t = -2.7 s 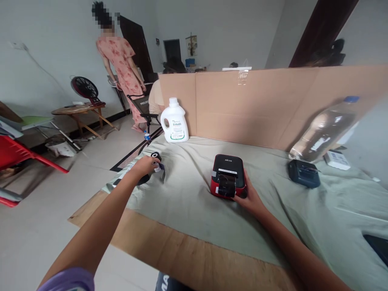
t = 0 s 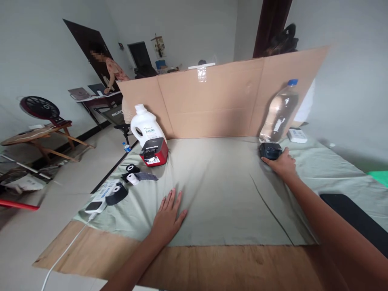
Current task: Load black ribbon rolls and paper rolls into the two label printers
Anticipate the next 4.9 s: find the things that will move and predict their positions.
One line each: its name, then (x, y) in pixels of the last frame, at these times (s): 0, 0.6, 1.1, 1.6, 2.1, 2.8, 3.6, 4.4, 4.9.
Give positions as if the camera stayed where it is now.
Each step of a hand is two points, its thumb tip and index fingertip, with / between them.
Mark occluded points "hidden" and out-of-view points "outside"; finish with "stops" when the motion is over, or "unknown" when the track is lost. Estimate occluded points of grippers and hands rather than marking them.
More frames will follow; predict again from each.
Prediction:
small dark blue label printer: (270, 151) (229, 157) (205, 166) stops
left hand: (185, 210)/(182, 192) (227, 224)/(230, 203) (234, 253)/(240, 220) (231, 245)/(237, 230) (198, 163)/(197, 160) (201, 164)/(200, 163) (200, 164)/(200, 164) (195, 174)/(201, 175) (196, 173)/(199, 175)
right hand: (262, 158)/(288, 148) (224, 166)/(238, 153) (200, 173)/(215, 159) (201, 179)/(215, 161) (201, 178)/(215, 161) stops

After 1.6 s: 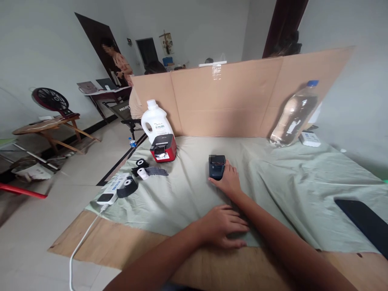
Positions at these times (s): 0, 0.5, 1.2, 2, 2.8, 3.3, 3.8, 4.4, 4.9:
left hand: (246, 245)/(250, 230) (208, 161)/(207, 158) (211, 162)/(209, 161) (209, 163)/(209, 163) (205, 172)/(210, 173) (206, 172)/(209, 173) (203, 170)/(210, 169) (207, 161)/(212, 153) (217, 163)/(220, 161)

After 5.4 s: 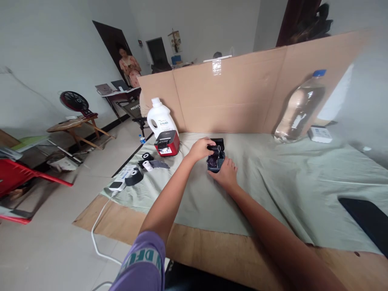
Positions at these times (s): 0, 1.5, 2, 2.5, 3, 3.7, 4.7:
small dark blue label printer: (216, 158) (216, 158) (214, 158) (213, 150) stops
black ribbon roll on long white core: (148, 165) (146, 162) (182, 162) (213, 168) (204, 170) (199, 172) (214, 165)
thin black ribbon roll with loose tail: (213, 150) (147, 176) stops
left hand: (212, 153)/(217, 148) (150, 163)/(147, 160) (177, 165)/(179, 160) (210, 168)/(209, 163) (206, 165)/(201, 153) (209, 172)/(198, 154) (211, 171)/(210, 158)
right hand: (210, 170)/(224, 158) (210, 170)/(225, 157) (212, 165)/(221, 152) (219, 152)/(213, 149) (211, 154)/(205, 150) (205, 162)/(202, 160) (215, 160)/(213, 160)

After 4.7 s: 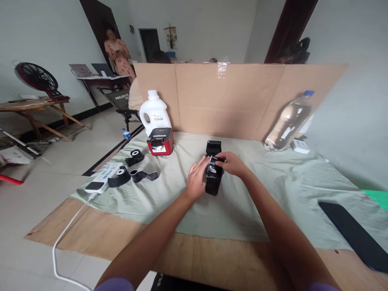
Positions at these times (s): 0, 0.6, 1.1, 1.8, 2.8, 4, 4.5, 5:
small dark blue label printer: (213, 152) (213, 152) (215, 159) (214, 161) (214, 165) (214, 165) (271, 157) (276, 160)
black ribbon roll on long white core: (215, 168) (213, 160) (215, 160) (215, 165) (216, 170) hidden hidden hidden
left hand: (211, 175)/(212, 160) (213, 174)/(218, 170) (211, 173)/(217, 170) (216, 181)/(225, 175) (217, 185)/(223, 181) (211, 175)/(213, 158) (267, 166)/(269, 150) (267, 168)/(270, 154)
right hand: (216, 163)/(213, 163) (216, 156)/(213, 155) (218, 146)/(218, 138) (220, 148)/(217, 148) (218, 158)/(214, 156) (222, 152)/(216, 157) (285, 145)/(271, 147) unknown

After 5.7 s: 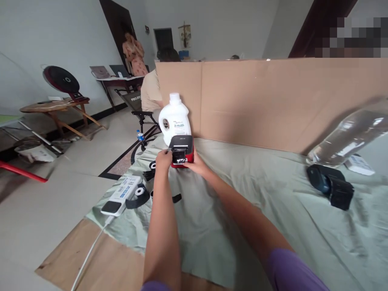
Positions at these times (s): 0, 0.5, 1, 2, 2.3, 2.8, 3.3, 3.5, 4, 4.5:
red and black label printer: (182, 151) (241, 154) (261, 187) (257, 189) (261, 189) (259, 186) stops
black roll with white core: hidden hidden hidden (266, 197) (266, 197) (258, 181) (246, 188) (229, 187) (223, 184) (219, 188)
left hand: (170, 152)/(173, 153) (231, 153)/(231, 149) (253, 198)/(245, 179) (246, 193)/(244, 186) (246, 194)/(247, 185) (246, 195)/(247, 184) (220, 182)/(225, 175) (218, 183)/(218, 175) (220, 188)/(217, 178) (226, 195)/(221, 186)
right hand: (183, 163)/(190, 145) (238, 169)/(253, 146) unknown

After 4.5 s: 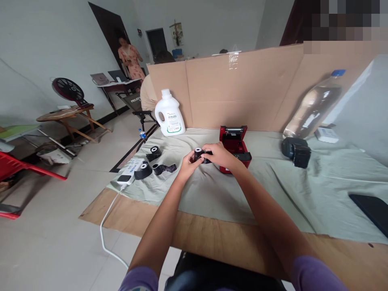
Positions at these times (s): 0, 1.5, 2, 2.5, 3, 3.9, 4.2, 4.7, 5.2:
thin black ribbon roll with loose tail: (158, 169) (158, 169) (159, 168) (185, 154) (234, 151) hidden hidden hidden hidden
black roll with white core: (199, 154) (164, 148) (163, 152) stops
left hand: (205, 158)/(203, 155) (196, 157)/(195, 161) (200, 157)/(201, 163) unknown
right hand: (204, 154)/(202, 155) (162, 149)/(165, 146) (155, 163)/(151, 159) (187, 151)/(189, 147) (238, 148)/(234, 146) (247, 143)/(245, 139) (247, 149)/(244, 143) stops

